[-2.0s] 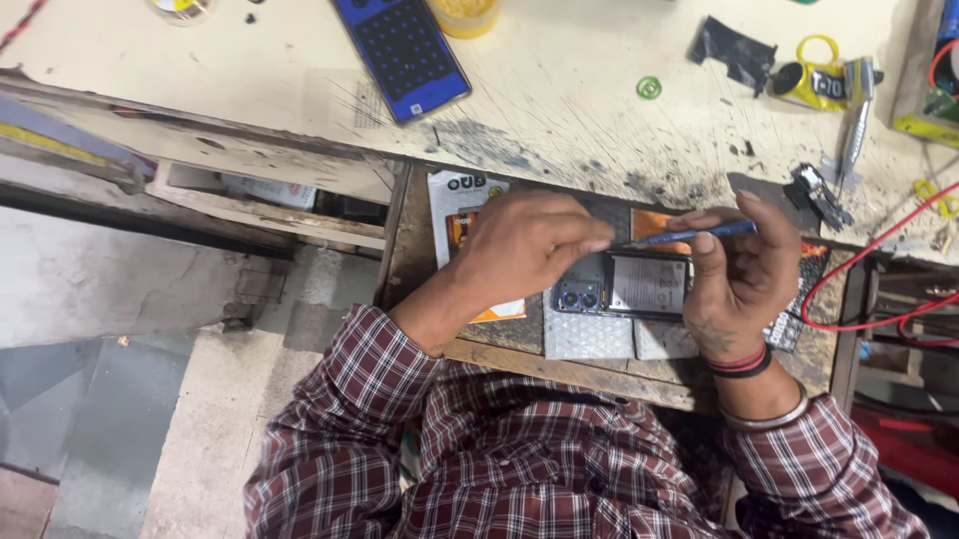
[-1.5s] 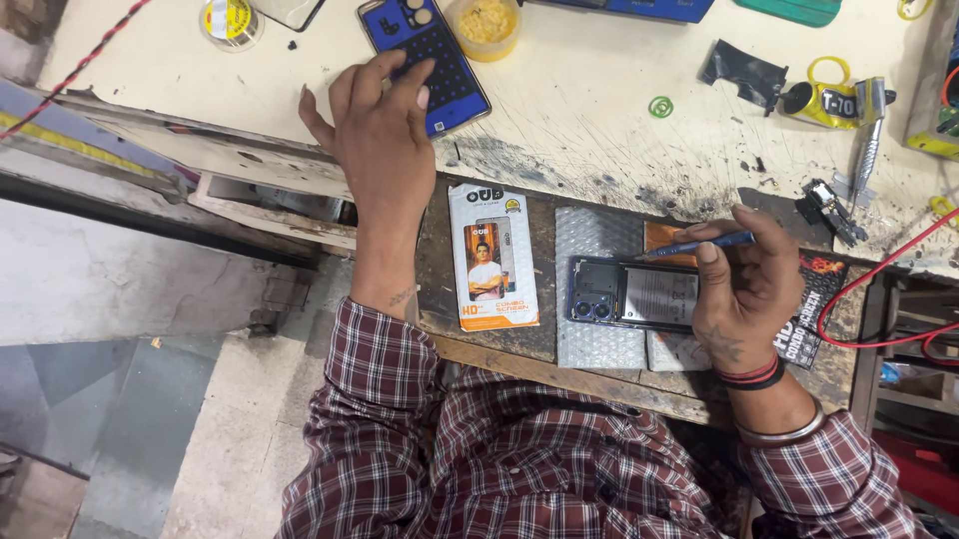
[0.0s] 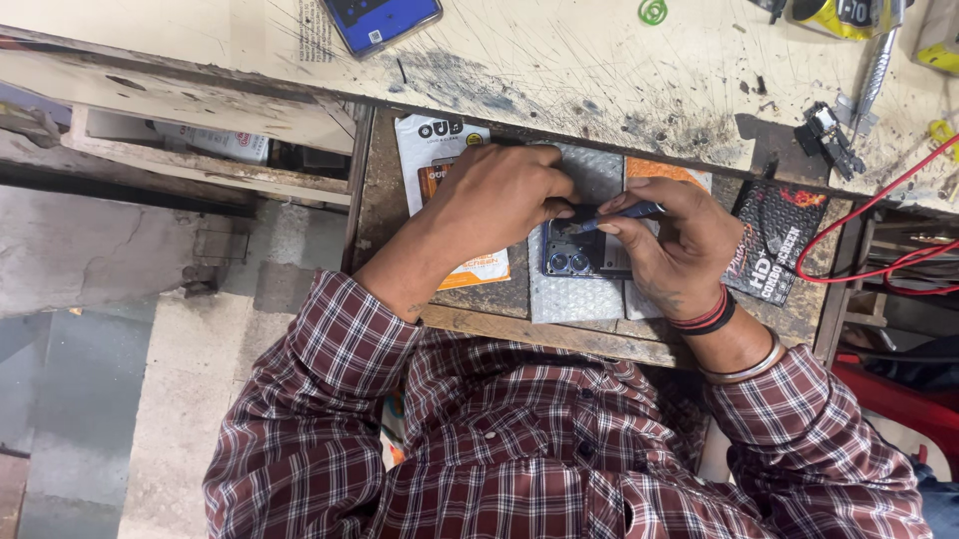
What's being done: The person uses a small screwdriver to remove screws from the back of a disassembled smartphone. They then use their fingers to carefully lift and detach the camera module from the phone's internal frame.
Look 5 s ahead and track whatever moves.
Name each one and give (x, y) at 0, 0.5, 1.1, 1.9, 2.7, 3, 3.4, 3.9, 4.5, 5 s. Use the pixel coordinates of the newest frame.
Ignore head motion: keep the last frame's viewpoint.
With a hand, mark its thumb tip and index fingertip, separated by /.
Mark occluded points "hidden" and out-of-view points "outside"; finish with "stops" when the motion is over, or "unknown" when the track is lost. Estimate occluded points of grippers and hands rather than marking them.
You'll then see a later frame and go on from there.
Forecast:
left hand: (558, 221)/(561, 205) (598, 208)/(607, 194) (631, 198)/(632, 187) (680, 204)/(693, 177) (758, 248)/(780, 230) (764, 239)/(781, 227) (774, 247)/(782, 236) (774, 239)/(778, 241) (794, 258)/(807, 244) (781, 257)/(798, 244)
right hand: (607, 220)/(634, 186) (618, 240)/(618, 215) (668, 219)/(667, 197) (731, 239)/(714, 218) (917, 312)/(912, 252) (894, 310)/(911, 269) (920, 316)/(932, 272) (947, 315)/(940, 263) (909, 338)/(938, 303) (897, 333)/(938, 289)

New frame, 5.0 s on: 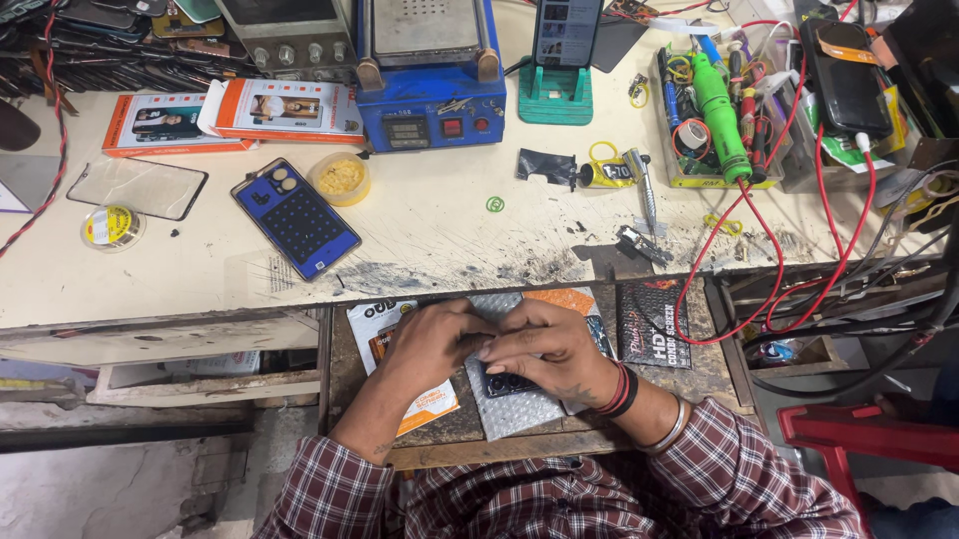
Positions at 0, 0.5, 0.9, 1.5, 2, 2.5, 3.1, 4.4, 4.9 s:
small blue screwdriver: hidden hidden hidden hidden hidden (520, 343) (537, 328) (541, 326) (510, 332)
left hand: (483, 346)/(489, 336) (484, 343)/(488, 336) (480, 349)/(485, 340) (483, 353)/(481, 347) (487, 368)/(489, 358) (488, 369)/(495, 351) (494, 365)/(494, 356) (502, 379)/(491, 339) (493, 387)/(494, 345)
right hand: (493, 371)/(481, 345) (496, 359)/(482, 329) (491, 367)/(480, 341) (495, 370)/(476, 344) (503, 390)/(486, 370) (531, 337)/(528, 306) (551, 320)/(561, 294) (541, 318)/(551, 299) (506, 328)/(516, 312)

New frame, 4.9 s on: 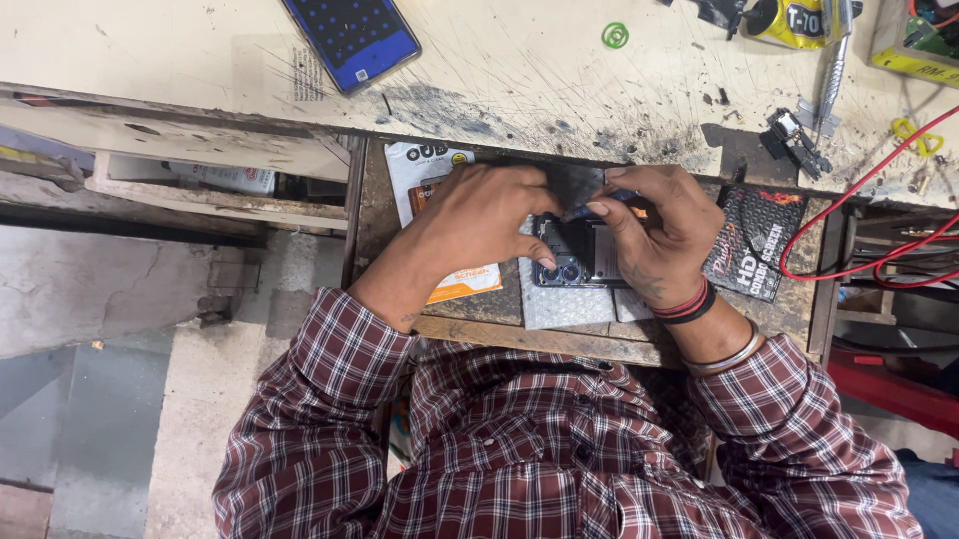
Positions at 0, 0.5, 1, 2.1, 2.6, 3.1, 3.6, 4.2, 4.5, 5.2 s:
small blue screwdriver: (596, 205) (568, 203) (549, 211) (549, 222) hidden hidden hidden hidden hidden hidden
left hand: (544, 270)/(556, 215) (550, 270)/(559, 211) (551, 267)/(549, 217) (551, 270)/(554, 215) (550, 269)/(566, 206) (531, 261)/(540, 219) (535, 255)/(529, 221) (539, 257)/(525, 223) (544, 257)/(537, 211) (537, 250)/(515, 223)
right hand: (590, 198)/(615, 178) (572, 222)/(576, 194) (565, 223)/(558, 202) (562, 225)/(561, 200) (574, 231)/(583, 206) (549, 211)/(573, 217) (554, 209)/(576, 210) (554, 216)/(578, 213) (553, 222)/(577, 221) (539, 236)/(559, 212)

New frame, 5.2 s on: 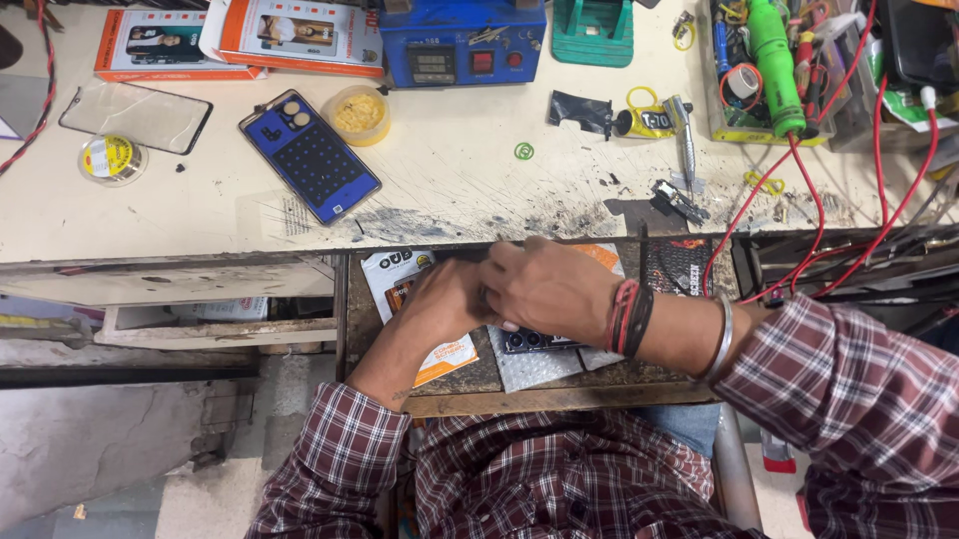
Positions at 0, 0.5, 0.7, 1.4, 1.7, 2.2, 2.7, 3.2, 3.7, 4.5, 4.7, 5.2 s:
small blue screwdriver: hidden hidden hidden hidden hidden hidden (566, 287) (595, 297) stops
left hand: (511, 328)/(490, 310) (508, 331)/(506, 297) (508, 331)/(517, 288) (506, 333)/(520, 296) (504, 334)/(512, 295) (508, 324)/(512, 281) (514, 293)/(506, 289) (524, 283)/(515, 281) (524, 283)/(524, 278) (521, 290)/(531, 279) (520, 293)/(531, 281) (516, 294)/(524, 285)
right hand: (508, 316)/(519, 295) (520, 298)/(520, 292) (526, 290)/(494, 275) (534, 290)/(500, 278) (533, 291)/(504, 282) (559, 284)/(529, 277) (582, 294)/(579, 278) (590, 305)/(586, 288) (592, 305)/(593, 287) stops

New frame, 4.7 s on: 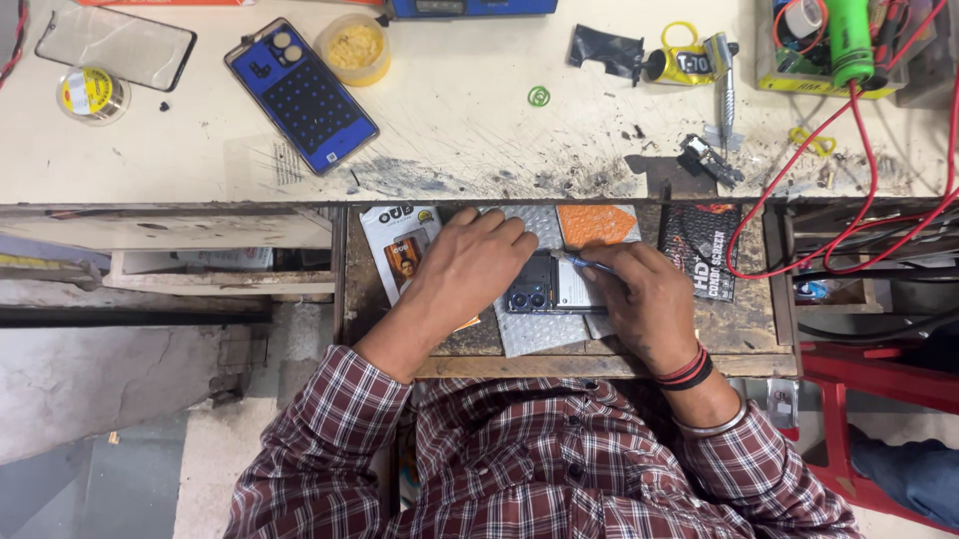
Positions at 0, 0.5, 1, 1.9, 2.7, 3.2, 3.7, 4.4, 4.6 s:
small blue screwdriver: (593, 265) (594, 266) (585, 265) (532, 258) (548, 258) (596, 259) (597, 255) (540, 282) (525, 281)
left hand: (507, 259)/(520, 246) (504, 260)/(513, 251) (497, 253)/(507, 247) (496, 259)/(502, 251) (507, 262)/(507, 254) (333, 129)/(335, 114) (387, 158)/(389, 137) (525, 273)/(530, 251) (521, 273)/(530, 252)
right hand: (586, 271)/(586, 252) (585, 273)/(585, 253) (598, 274)/(588, 257) (559, 267)/(547, 254) (562, 260)/(566, 248) (605, 265)/(601, 250) (608, 262)/(607, 248) (563, 286)/(551, 277) (554, 292)/(533, 276)

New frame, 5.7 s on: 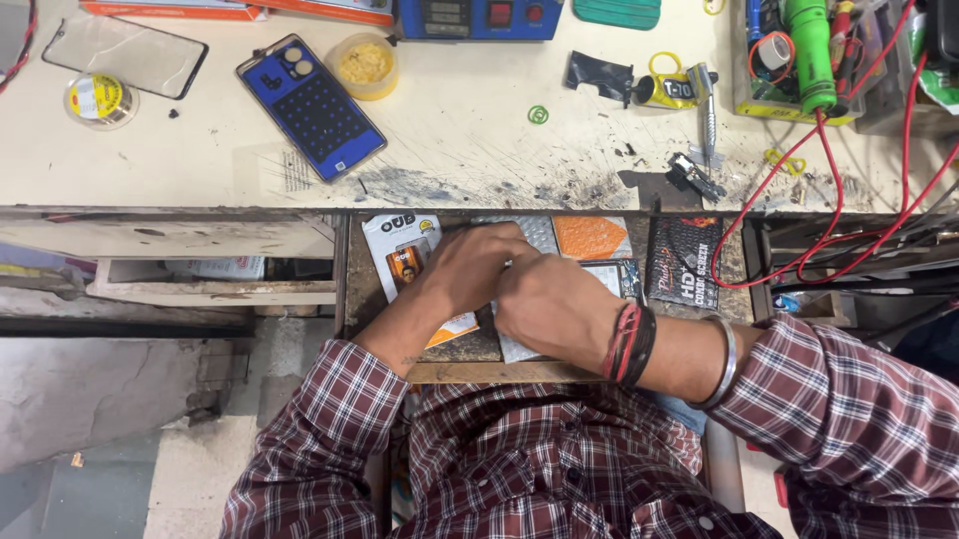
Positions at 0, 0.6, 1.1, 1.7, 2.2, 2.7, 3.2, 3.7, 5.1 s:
left hand: (515, 263)/(536, 266) (513, 268)/(530, 271) (510, 272)/(516, 271) (519, 274)/(520, 269) (512, 267)/(511, 271) (510, 275)/(530, 261) (504, 265)/(524, 265) (506, 265)/(519, 258) (528, 276)/(538, 259)
right hand: (523, 319)/(533, 310) (524, 325)/(540, 323) (522, 310)/(539, 312) (525, 305)/(541, 299) (519, 307)/(529, 298) (520, 307)/(528, 302) (518, 305)/(531, 301) (529, 303)/(531, 296) (573, 300)/(552, 288)

